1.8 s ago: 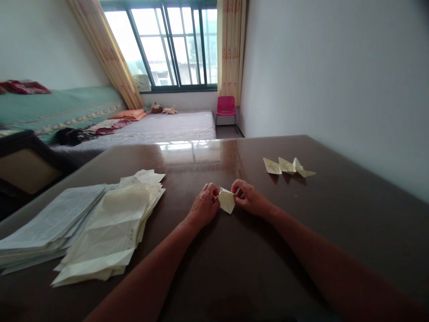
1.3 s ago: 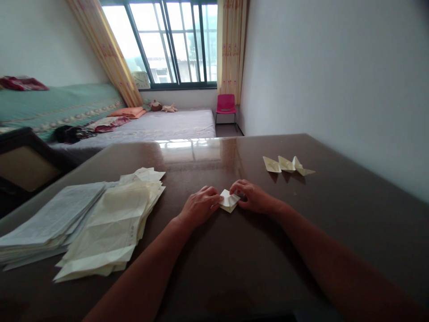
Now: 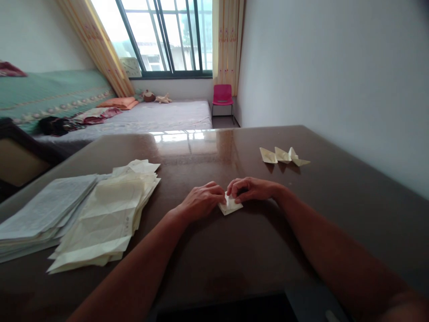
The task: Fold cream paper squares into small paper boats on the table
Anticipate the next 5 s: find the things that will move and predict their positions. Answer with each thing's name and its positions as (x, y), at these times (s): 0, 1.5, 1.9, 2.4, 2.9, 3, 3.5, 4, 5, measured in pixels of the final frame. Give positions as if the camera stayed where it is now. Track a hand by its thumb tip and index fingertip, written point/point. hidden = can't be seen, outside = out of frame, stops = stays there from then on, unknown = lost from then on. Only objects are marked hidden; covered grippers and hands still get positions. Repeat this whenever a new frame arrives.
cream paper folded into a boat: (230, 205) (225, 194) (225, 192) (224, 194) (225, 193) (226, 194) (225, 193) (226, 194) (229, 192)
left hand: (220, 201)/(226, 206) (220, 197)/(224, 199) (216, 188)/(219, 184) (218, 189)/(221, 184) (218, 199)/(226, 190) (217, 199)/(225, 191) (216, 195)/(217, 200) (222, 187)/(223, 186) (222, 198)/(225, 199)
right hand: (238, 204)/(236, 202) (236, 196)/(230, 196) (230, 186)/(230, 187) (228, 187)/(228, 184) (238, 195)/(227, 188) (239, 198)/(228, 190) (230, 190)/(232, 187) (225, 188)/(226, 181) (236, 198)/(227, 189)

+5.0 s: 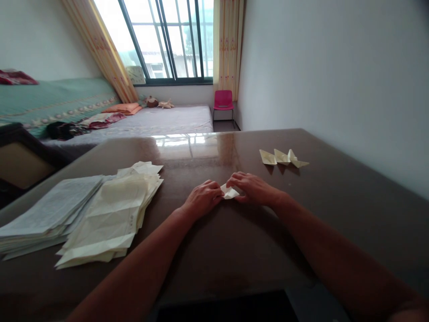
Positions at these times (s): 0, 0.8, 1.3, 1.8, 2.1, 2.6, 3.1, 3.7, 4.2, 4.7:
cream paper folded into a boat: (229, 192) (226, 188) (228, 189) (230, 189) (229, 190) (228, 190) (223, 191) (222, 192) (223, 184) (222, 180)
left hand: (223, 198)/(226, 198) (219, 187)/(223, 183) (224, 193)/(230, 191) (223, 199)/(231, 191) (221, 200)/(232, 191) (221, 198)/(228, 196) (219, 194)/(222, 188) (220, 197)/(223, 188) (218, 187)/(224, 180) (216, 182)/(219, 183)
right hand: (237, 198)/(228, 189) (232, 189)/(230, 184) (233, 190)/(231, 191) (241, 200)/(235, 196) (243, 198)/(232, 194) (234, 193)/(228, 190) (228, 191)/(225, 190) (227, 191)/(227, 193) (225, 187)/(226, 191) (229, 181)/(230, 189)

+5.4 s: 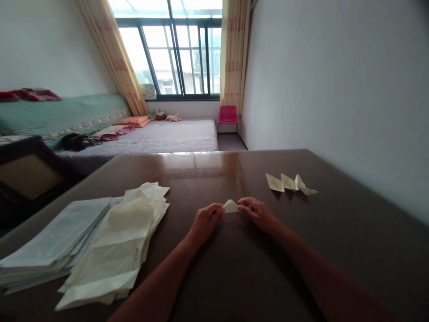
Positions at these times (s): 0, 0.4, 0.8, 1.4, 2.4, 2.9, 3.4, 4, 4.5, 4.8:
cream paper folded into a boat: (231, 207) (234, 210) (231, 211) (232, 217) stops
left hand: (224, 210)/(225, 213) (228, 216)/(228, 202) (230, 211)/(233, 203) (232, 215)/(236, 211) (227, 220)/(232, 220) (229, 231)/(241, 225) (230, 228)/(236, 226) (230, 218)/(230, 221) (230, 213)/(233, 213) (228, 214)/(231, 214)
right hand: (239, 209)/(240, 208) (239, 209)/(238, 203) (236, 210)/(234, 206) (231, 220)/(227, 208) (241, 219)/(236, 217) (237, 223)/(237, 223) (235, 225)/(238, 215) (235, 215)/(236, 218) stops

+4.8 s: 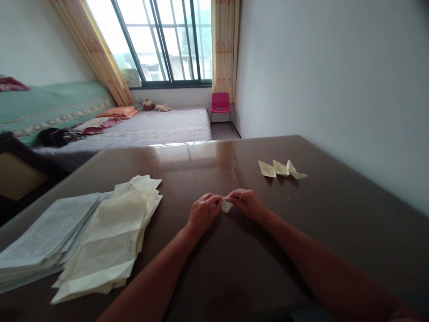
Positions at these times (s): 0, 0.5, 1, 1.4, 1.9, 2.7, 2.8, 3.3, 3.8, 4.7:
cream paper folded into a boat: (227, 205) (226, 205) (227, 205) (226, 204) (222, 189) (219, 194) (219, 194) (221, 198) (219, 195) (261, 170)
left hand: (221, 201)/(224, 201) (218, 201)/(220, 202) (221, 202)/(223, 202) (219, 202)/(220, 202) (210, 190)/(210, 190) (220, 197)/(217, 194) (220, 197)/(218, 194) (222, 200)/(221, 200) (217, 202)/(213, 191) (214, 201)/(219, 194)
right hand: (227, 200)/(226, 203) (228, 200)/(228, 203) (228, 199)/(227, 202) (228, 197)/(227, 201) (237, 184)/(237, 187) (233, 194)/(236, 193) (233, 195)/(234, 192) (228, 198)/(227, 203) (235, 196)/(236, 193) (261, 172)/(263, 169)

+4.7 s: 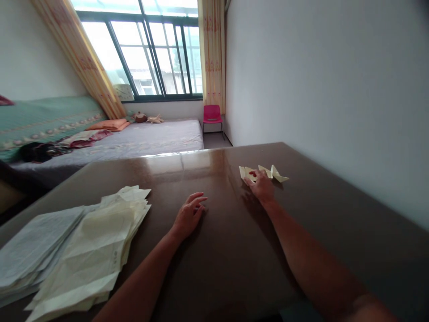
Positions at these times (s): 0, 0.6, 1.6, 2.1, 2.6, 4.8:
cream paper folded into a boat: (247, 175) (242, 178) (242, 178) (242, 178) (242, 177) (226, 182)
creased cream paper sheet: (91, 257) (91, 257) (101, 253) (106, 249) (101, 255) (90, 252)
left hand: (203, 207)/(208, 200) (157, 224)/(153, 209) (124, 244)/(113, 230) (122, 245)/(113, 230) (120, 247)/(115, 233) unknown
right hand: (248, 177)/(249, 175) (226, 201)/(224, 202) (229, 200)/(228, 199) (228, 198)/(228, 198) (238, 187)/(237, 180) (279, 163)/(280, 161)

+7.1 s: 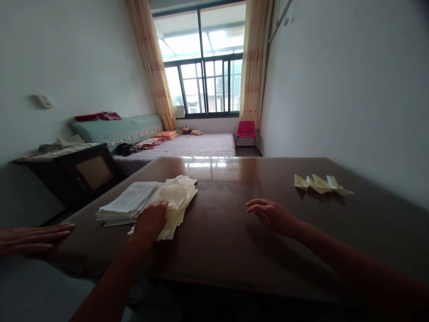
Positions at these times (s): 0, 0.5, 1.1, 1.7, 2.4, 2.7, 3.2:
creased cream paper sheet: (166, 209) (252, 188) (246, 200) stops
left hand: (165, 210)/(169, 203) (239, 185)/(239, 184) (235, 212)/(235, 214) (235, 200)/(238, 198) (246, 213)/(249, 206) (239, 210)/(243, 208) (241, 208)/(242, 209)
right hand: (258, 214)/(249, 214) (260, 183)/(255, 178) (259, 209)/(259, 214) (257, 203)/(252, 197) (257, 203)/(252, 198) (257, 203)/(252, 198) (256, 205)/(250, 203)

